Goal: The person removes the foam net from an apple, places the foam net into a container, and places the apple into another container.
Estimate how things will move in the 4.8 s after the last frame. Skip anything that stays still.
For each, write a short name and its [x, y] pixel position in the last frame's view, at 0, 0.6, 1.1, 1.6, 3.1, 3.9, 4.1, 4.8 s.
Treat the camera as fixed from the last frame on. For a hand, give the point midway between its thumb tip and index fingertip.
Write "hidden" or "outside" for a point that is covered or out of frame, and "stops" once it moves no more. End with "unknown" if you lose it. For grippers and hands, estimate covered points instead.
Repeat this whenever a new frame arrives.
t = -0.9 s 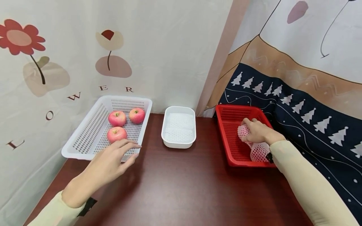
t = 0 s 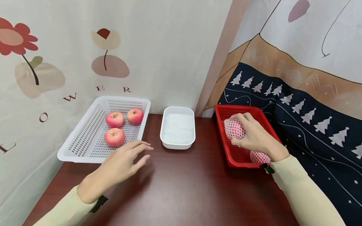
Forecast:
red apple: [236, 130] [223, 134] [211, 139] [201, 146] [186, 151] [185, 149] [182, 149] [176, 148]
white foam net: [234, 129] [222, 134] [209, 139] [200, 146] [184, 151] [185, 151] [182, 151] [180, 152]
left hand: [145, 153] [150, 150] [163, 148] [168, 145] [171, 146] [177, 150] [175, 151] [169, 149]
right hand: [227, 130] [213, 133] [201, 141] [192, 148] [178, 154] [179, 144] [177, 145] [174, 147]

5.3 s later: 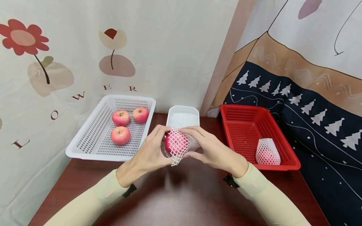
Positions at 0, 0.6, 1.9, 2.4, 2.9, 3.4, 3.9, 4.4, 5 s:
red apple: [176, 143] [173, 142] [165, 138] [164, 139] [160, 136] [162, 137] [162, 138] [163, 138] [160, 134]
white foam net: [180, 146] [183, 143] [193, 137] [195, 129] [188, 117] [183, 118] [182, 126] [182, 124] [186, 124]
left hand: [171, 145] [169, 144] [161, 138] [160, 138] [159, 136] [160, 136] [160, 137] [161, 136] [159, 133]
right hand: [177, 145] [183, 142] [198, 132] [198, 125] [191, 114] [185, 115] [179, 130] [179, 130] [185, 126]

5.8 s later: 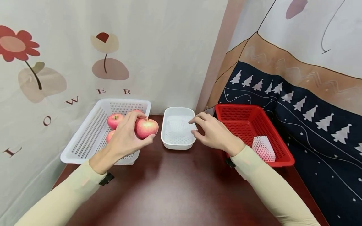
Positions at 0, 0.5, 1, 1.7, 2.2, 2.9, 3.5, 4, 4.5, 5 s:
red apple: [147, 128] [136, 123] [131, 119] [131, 121] [133, 124] [133, 129] [133, 131] stops
white foam net: [264, 149] [264, 149] [264, 149] [264, 149] [264, 149] [264, 149] [264, 149] [264, 149] [264, 149] [255, 149]
left hand: [143, 127] [135, 121] [130, 118] [130, 120] [131, 124] [132, 129] [132, 131] [132, 126] [125, 130] [126, 132]
right hand: [187, 128] [193, 130] [201, 132] [213, 130] [221, 128] [229, 126] [237, 126] [243, 128] [257, 141] [254, 154]

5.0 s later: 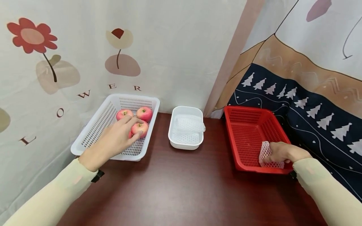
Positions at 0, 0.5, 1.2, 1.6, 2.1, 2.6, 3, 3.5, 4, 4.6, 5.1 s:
red apple: [271, 158] [268, 157] [264, 151] [256, 143] [247, 134] [228, 137] [214, 140] [199, 143] [188, 143] [180, 149] [175, 151]
white foam net: [270, 155] [266, 155] [263, 151] [257, 141] [253, 134] [236, 138] [221, 141] [205, 143] [195, 143] [188, 148] [184, 150]
left hand: [136, 129] [138, 133] [145, 138] [153, 140] [161, 142] [173, 147] [177, 149] [179, 147] [176, 145] [176, 150] [171, 151]
right hand: [263, 158] [262, 159] [257, 150] [251, 139] [242, 129] [222, 128] [207, 131] [193, 135] [184, 138] [177, 141] [180, 142]

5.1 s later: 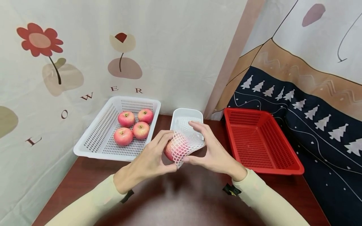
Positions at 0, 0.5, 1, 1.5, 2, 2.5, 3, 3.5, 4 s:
red apple: [176, 148] [176, 148] [175, 145] [172, 144] [169, 143] [162, 140] [159, 140] [158, 143] [159, 143]
white foam net: [185, 146] [192, 148] [191, 146] [190, 145] [190, 145] [190, 144] [193, 139] [196, 123] [192, 114]
left hand: [172, 150] [174, 149] [173, 147] [170, 146] [167, 144] [161, 140] [158, 139] [159, 143] [161, 143]
right hand: [181, 142] [180, 147] [184, 140] [188, 144] [191, 144] [195, 143] [199, 136] [198, 116] [193, 106]

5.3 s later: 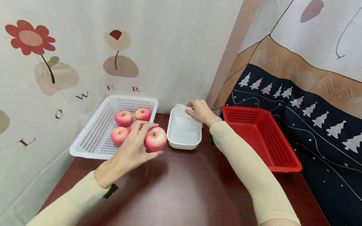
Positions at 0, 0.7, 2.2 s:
red apple: [155, 139] [144, 129] [136, 143]
left hand: [154, 139] [141, 128] [133, 143]
right hand: [181, 109] [188, 107] [224, 117]

